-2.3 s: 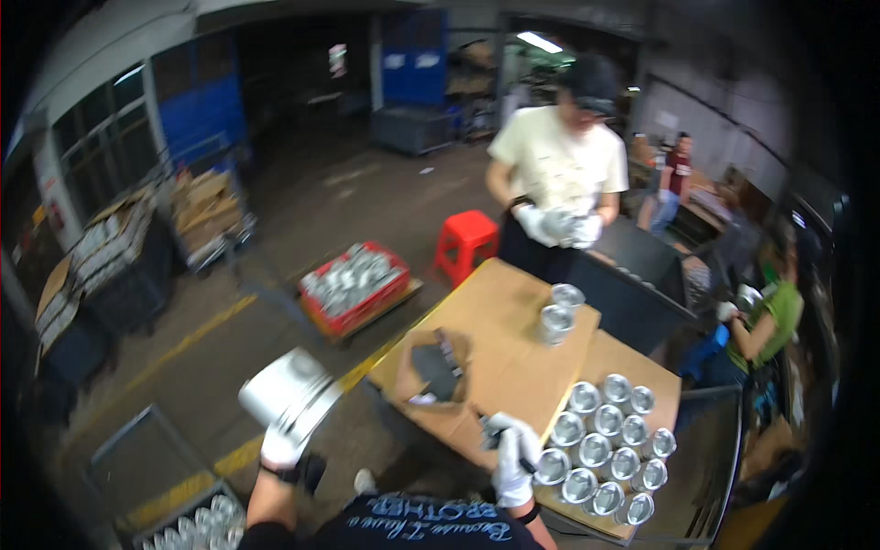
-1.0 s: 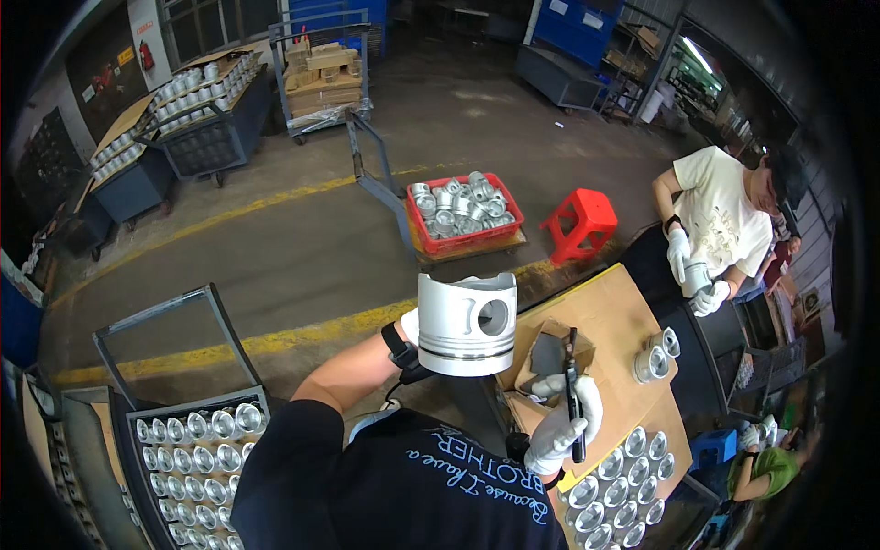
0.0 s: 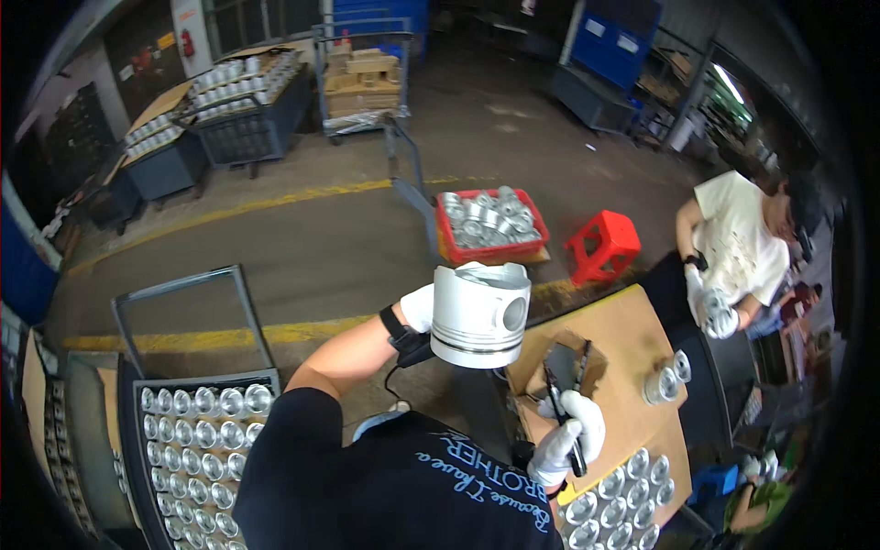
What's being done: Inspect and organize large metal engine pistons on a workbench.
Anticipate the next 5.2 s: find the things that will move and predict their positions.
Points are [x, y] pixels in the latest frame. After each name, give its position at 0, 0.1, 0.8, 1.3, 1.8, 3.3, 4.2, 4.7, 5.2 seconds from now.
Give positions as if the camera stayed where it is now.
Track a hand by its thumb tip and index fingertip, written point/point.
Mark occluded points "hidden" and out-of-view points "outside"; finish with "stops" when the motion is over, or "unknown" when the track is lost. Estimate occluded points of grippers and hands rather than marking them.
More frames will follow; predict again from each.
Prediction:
large silver engine piston: [480, 315] [461, 308] [396, 306] [433, 291] [446, 281] [477, 187] hidden hidden hidden
black marker pen: [564, 419] [556, 412] [482, 412] [558, 390] [564, 355] hidden [542, 301] [581, 415] [575, 407]
left hand: [486, 281]/[514, 281] [466, 270]/[492, 277] [384, 279]/[418, 265] [422, 269]/[448, 258] [437, 284]/[443, 289] [476, 188]/[474, 190] [519, 213]/[530, 218] [571, 299]/[588, 319] [582, 343]/[580, 371]
right hand: [571, 423]/[565, 400] [564, 417]/[555, 393] [464, 415]/[460, 393] [550, 386]/[550, 370] [571, 337]/[564, 337] [526, 318]/[524, 323] [549, 300]/[547, 290] [577, 423]/[576, 409] [580, 414]/[568, 404]

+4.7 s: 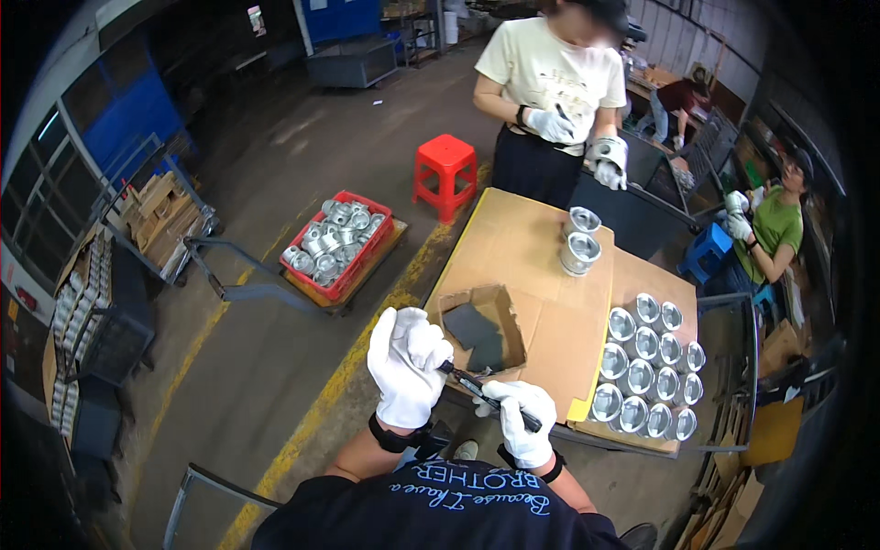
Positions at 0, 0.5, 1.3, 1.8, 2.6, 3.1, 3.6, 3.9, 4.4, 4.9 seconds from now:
black marker pen: [492, 397] [489, 382] [504, 361] stops
large silver engine piston: [692, 356] [692, 356] [692, 356] [692, 356] [688, 351] [751, 400] [673, 419] [625, 414] [616, 448] [622, 414]
left hand: [390, 310]/[417, 318] [427, 346]/[454, 364] [449, 382]/[452, 373] [584, 416]/[585, 406] [578, 456]/[574, 445] [605, 422]/[607, 413] [625, 470]/[626, 453] [592, 478]/[589, 454] [585, 472]/[575, 420] [636, 455]/[634, 423]
right hand: [500, 399]/[487, 390] [509, 369]/[489, 373] [533, 400]/[550, 376] [665, 446]/[669, 440] [680, 359]/[683, 354] [772, 403]/[761, 385] [727, 395]/[696, 379] [666, 362]/[630, 379] [649, 455]/[616, 432] [641, 367]/[620, 385]

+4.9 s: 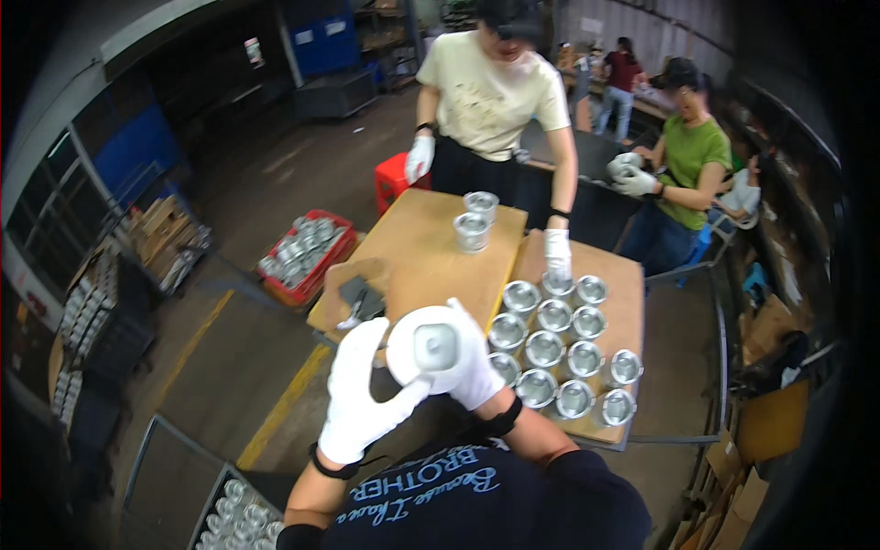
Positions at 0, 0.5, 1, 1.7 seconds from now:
large silver engine piston: [430, 349] [408, 366] [421, 357] [395, 394]
left hand: [423, 384]/[380, 328] [384, 402]/[359, 366] [399, 413]/[363, 369] [391, 411]/[410, 370]
right hand: [456, 305]/[420, 316] [427, 314]/[381, 326] [441, 304]/[402, 321] [436, 331]/[410, 360]

